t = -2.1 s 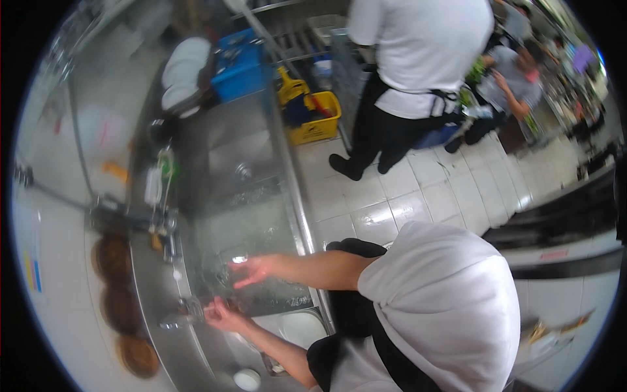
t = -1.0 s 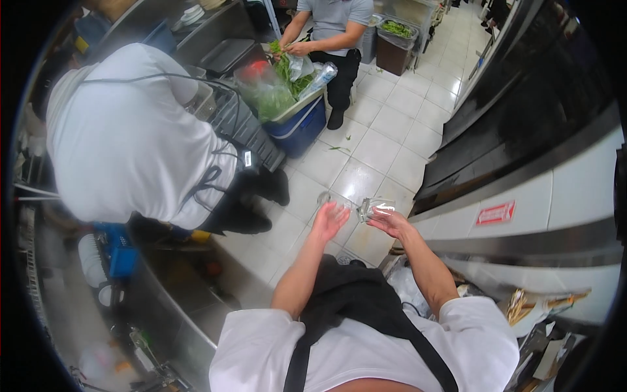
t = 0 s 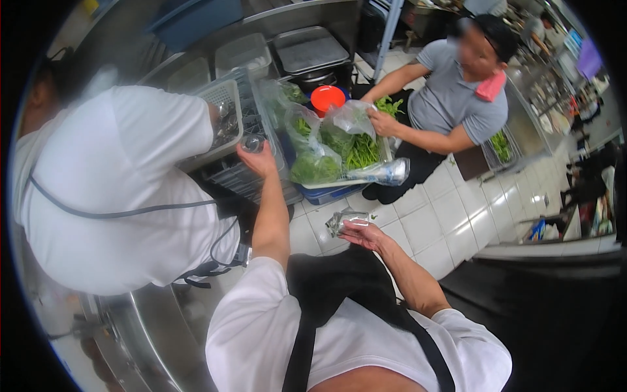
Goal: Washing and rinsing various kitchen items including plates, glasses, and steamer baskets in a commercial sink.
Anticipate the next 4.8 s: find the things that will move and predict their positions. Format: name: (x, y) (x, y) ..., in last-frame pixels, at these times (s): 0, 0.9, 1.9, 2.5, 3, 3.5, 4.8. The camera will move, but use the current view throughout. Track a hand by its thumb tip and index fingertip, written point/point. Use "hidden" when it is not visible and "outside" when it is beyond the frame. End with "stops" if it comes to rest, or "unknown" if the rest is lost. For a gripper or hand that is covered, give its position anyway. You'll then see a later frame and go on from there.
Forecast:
clear drinking glass: (253, 145) hidden (259, 157) (259, 157) hidden hidden hidden
clear drinking glass: (350, 221) (328, 172) (229, 104) (235, 114) hidden hidden hidden
dark bamboo steamer basket: (161, 371) (161, 371) (161, 371) (161, 371) (161, 371) (161, 371) outside
left hand: (266, 142)/(237, 143) (305, 185)/(294, 173) (240, 148)/(238, 135) (283, 254)/(272, 256) (330, 312)/(330, 315) outside outside
right hand: (346, 224)/(344, 225) (318, 170)/(312, 175) (242, 114)/(225, 112) (232, 126)/(231, 104) (250, 123)/(248, 107) (238, 292)/(236, 285) unknown

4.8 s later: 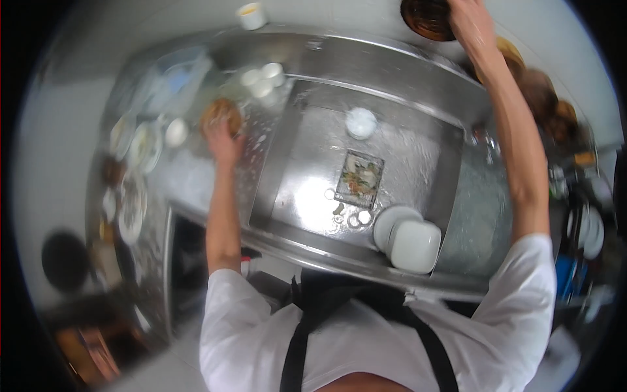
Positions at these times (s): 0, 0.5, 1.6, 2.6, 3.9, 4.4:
dark bamboo steamer basket: (429, 16) (424, 39) stops
light bamboo steamer basket: (221, 119) (305, 164) (197, 149) (267, 126) (266, 139) (311, 173)
blue and green sponge: (176, 76) hidden (181, 78) (265, 145) (306, 153) (308, 196)
left hand: (236, 136)/(224, 119) (310, 194)/(316, 187) (196, 155)/(189, 145) (253, 142)/(255, 116) (223, 134)/(238, 121) (299, 178)/(305, 175)
right hand: outside (495, 225)/(492, 225) (174, 75)/(184, 59) (262, 152)/(267, 132) (303, 147)/(302, 142) (307, 205)/(313, 192)

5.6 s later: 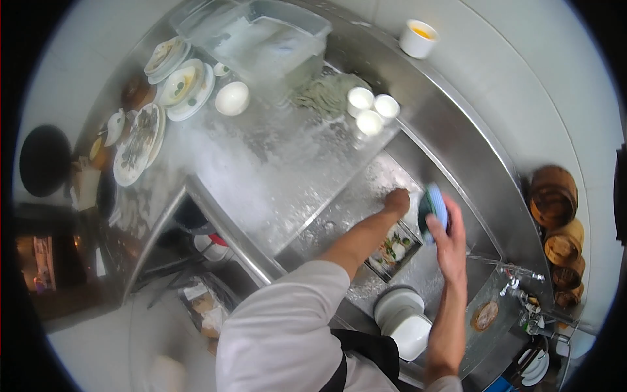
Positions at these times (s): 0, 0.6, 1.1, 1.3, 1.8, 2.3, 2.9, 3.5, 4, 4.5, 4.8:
blue and green sponge: (432, 211) (267, 72) (417, 248) (406, 273) (417, 245) (379, 237) (458, 248) (466, 250) (474, 253) (291, 69) (234, 39)
small white bowl: hidden hidden (392, 256) (404, 264) (422, 237) (422, 237) hidden hidden hidden hidden hidden
small white bowl: hidden hidden (376, 199) (376, 199) (373, 196) (383, 218) (438, 247) (438, 247) hidden hidden hidden
small cream-white bowl: hidden hidden hidden hidden hidden (361, 184) (361, 184) (362, 215) (408, 222) (436, 245) (436, 245)
left hand: (376, 190)/(375, 189) (347, 211)/(344, 196) (382, 250)/(385, 249) (402, 251)/(400, 240) (359, 184)/(353, 178) (368, 217)/(366, 213) (349, 177)/(343, 178) (353, 213)/(356, 204) (413, 218)/(418, 205) (351, 268)/(354, 243) (374, 250)/(365, 234)
right hand: (404, 223)/(411, 195) (225, 85)/(227, 66) (405, 261)/(401, 251) (406, 266)/(407, 268) (423, 244)/(420, 237) (387, 225)/(385, 217) (454, 243)/(446, 246) (374, 228)/(375, 223) (484, 255)/(478, 251) (333, 102)/(330, 96) (481, 245)/(481, 240)

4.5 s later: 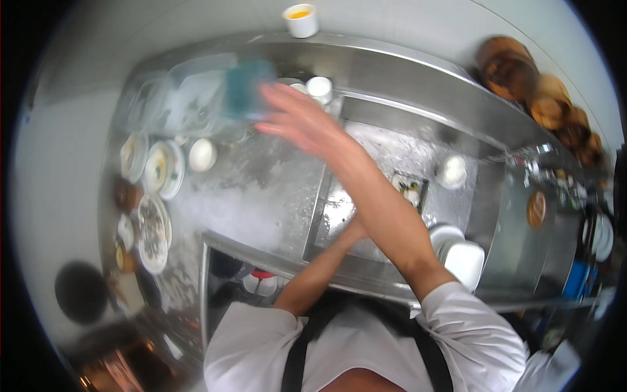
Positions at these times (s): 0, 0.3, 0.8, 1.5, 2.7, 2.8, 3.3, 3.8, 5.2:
blue and green sponge: (250, 90) (196, 93) (196, 93) (196, 93) hidden hidden hidden hidden hidden
small white bowl: hidden hidden hidden hidden (494, 221) (510, 225) (533, 221) (504, 250) outside
small white bowl: hidden hidden hidden (464, 164) (515, 207) (508, 213) (523, 207) hidden outside
small cream-white bowl: (452, 171) (452, 171) (437, 167) (450, 147) (505, 194) (500, 205) (512, 191) (441, 160) outside
left hand: (384, 222)/(378, 199) (396, 197)/(384, 188) (435, 168)/(430, 165) (452, 158)/(449, 155) (501, 190)/(516, 184) (499, 197)/(507, 197) (511, 190)/(521, 189) (445, 173)/(449, 160) outside
right hand: (282, 99)/(285, 94) (491, 149)/(489, 145) (510, 214)/(505, 211) (465, 158)/(473, 151) (505, 213)/(500, 213) (505, 224)/(518, 223) (520, 223)/(541, 216) (506, 256)/(514, 238) outside

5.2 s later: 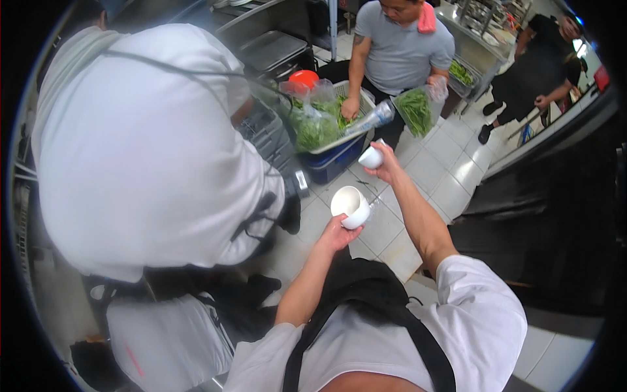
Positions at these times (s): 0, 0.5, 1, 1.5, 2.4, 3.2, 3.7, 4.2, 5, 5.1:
small white bowl: (371, 157) (246, 79) (243, 90) (243, 90) hidden hidden hidden hidden hidden hidden
small white bowl: (358, 215) (338, 141) (276, 116) (252, 120) hidden hidden hidden hidden hidden hidden
small cream-white bowl: (347, 204) (323, 138) (259, 111) (211, 102) hidden hidden hidden hidden hidden hidden
left hand: (348, 212)/(357, 210) (327, 147)/(327, 145) (273, 113)/(264, 122) (255, 117)/(249, 125) (328, 163)/(319, 167) (379, 307)/(379, 307) (413, 271)/(413, 271) (402, 261)/(402, 258) (373, 291)/(373, 296) (338, 307)/(337, 314)
right hand: (375, 143)/(377, 143) (246, 96)/(240, 76) (260, 100)/(250, 105) (219, 95)/(207, 94) (234, 83)/(225, 79) (303, 229)/(305, 230) (304, 301)/(307, 296) (311, 265)/(309, 258) (279, 366)/(280, 365) (266, 384)/(267, 385)

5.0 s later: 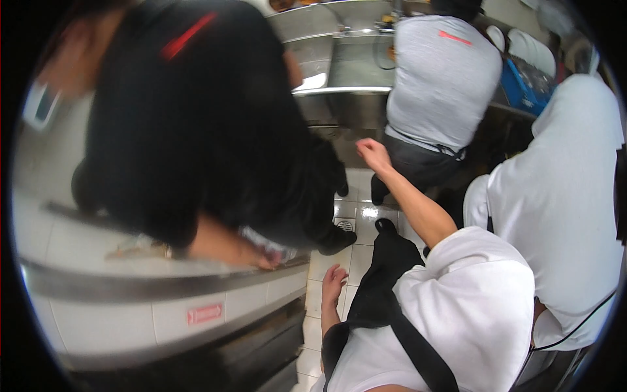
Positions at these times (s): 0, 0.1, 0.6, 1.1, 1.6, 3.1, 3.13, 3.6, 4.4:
blue and green sponge: hidden hidden hidden hidden (194, 63) (326, 73) (326, 77) (339, 81) hidden
square white plate: (312, 81) (312, 81) (312, 81) (312, 81) (312, 81) (320, 86) (322, 86) (337, 92) (322, 83)
left hand: (345, 269)/(340, 263) (364, 239)/(358, 230) (334, 165)/(327, 163) (242, 148)/(236, 149) (218, 105)/(217, 105) (330, 85)/(331, 85) (331, 85)/(333, 86) (331, 107)/(336, 97) (330, 99)/(327, 97)
right hand: (362, 146)/(361, 146) (355, 120)/(354, 120) (350, 79)/(351, 81) (324, 38)/(323, 39) (208, 55)/(202, 53) (328, 76)/(334, 75) (328, 80)/(334, 79) (339, 87)/(351, 85) (347, 92)/(346, 94)

